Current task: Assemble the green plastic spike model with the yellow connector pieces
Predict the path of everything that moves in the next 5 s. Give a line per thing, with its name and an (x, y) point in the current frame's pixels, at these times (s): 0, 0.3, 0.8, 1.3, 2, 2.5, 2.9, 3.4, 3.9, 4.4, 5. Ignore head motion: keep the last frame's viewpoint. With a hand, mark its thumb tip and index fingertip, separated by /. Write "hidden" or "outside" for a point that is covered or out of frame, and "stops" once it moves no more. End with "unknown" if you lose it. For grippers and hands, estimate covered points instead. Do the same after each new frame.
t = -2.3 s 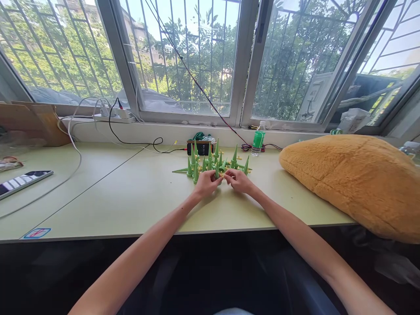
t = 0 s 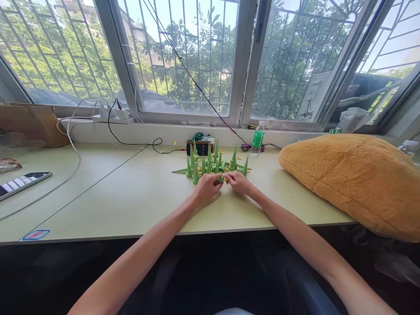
green plastic spike: (220, 180) (219, 180) (217, 176) (214, 174) (215, 171) (215, 171) hidden hidden hidden hidden hidden
green plastic spike: hidden hidden hidden (237, 178) (237, 175) (237, 173) (225, 173) (223, 180) (223, 183) (225, 188) (225, 190)
left hand: (222, 183)/(221, 186) (221, 182)/(222, 185) (219, 182)/(216, 185) (219, 180)/(213, 183) (227, 183)/(218, 192) (225, 180)/(219, 189) (224, 173)/(221, 168) (225, 175)/(222, 172) (225, 176)/(223, 172) (227, 181)/(225, 177) (228, 183)/(226, 179)
right hand: (225, 175)/(228, 184) (225, 175)/(229, 184) (228, 166)/(232, 178) (237, 157)/(237, 169) (235, 179)/(236, 175) (236, 176)/(234, 171) (227, 180)/(231, 178) (228, 178)/(230, 179) (231, 184)/(231, 181) (234, 179)/(233, 175) (240, 180)/(234, 179)

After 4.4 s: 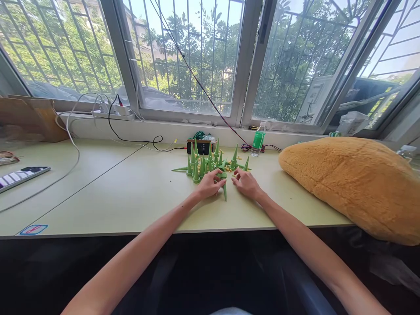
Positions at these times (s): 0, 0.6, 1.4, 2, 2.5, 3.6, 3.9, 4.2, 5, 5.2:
small yellow connector piece: hidden (234, 179) (235, 179) (235, 179) (228, 175) stops
right hand: (234, 178)/(233, 175) (240, 180)/(234, 179) (235, 179)/(234, 176) (236, 179)/(235, 179) (228, 174)/(231, 178) (227, 176)/(233, 186) (227, 176)/(233, 185) (227, 176)/(230, 182) (226, 178)/(232, 186) (227, 175)/(229, 180)

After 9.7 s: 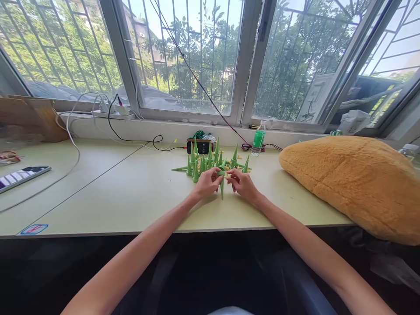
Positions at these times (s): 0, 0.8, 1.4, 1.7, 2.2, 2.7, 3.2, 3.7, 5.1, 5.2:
right hand: (228, 178)/(227, 176) (228, 177)/(232, 185) (228, 172)/(230, 184) (226, 176)/(228, 181) (226, 179)/(230, 185) (228, 174)/(233, 190) (225, 179)/(226, 176) (227, 180)/(228, 183) (225, 177)/(227, 179) (224, 180)/(226, 177)

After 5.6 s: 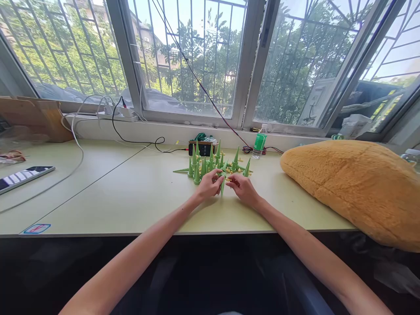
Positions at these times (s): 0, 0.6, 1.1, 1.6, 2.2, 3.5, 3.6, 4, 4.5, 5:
right hand: (227, 182)/(228, 183) (231, 175)/(233, 186) (228, 177)/(229, 178) (230, 181)/(230, 188) (229, 179)/(231, 188) (229, 177)/(231, 189) (229, 177)/(231, 189) (229, 176)/(232, 188) (228, 180)/(227, 179) (230, 184)/(230, 189)

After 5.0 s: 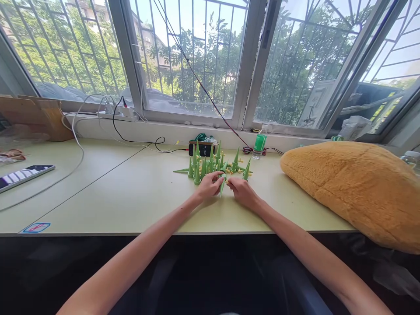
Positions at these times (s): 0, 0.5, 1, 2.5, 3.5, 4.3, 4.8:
right hand: (230, 184)/(230, 190) (227, 183)/(230, 190) (228, 178)/(231, 186) (230, 173)/(232, 182) (228, 177)/(230, 187) (227, 178)/(230, 186) (226, 181)/(230, 188)

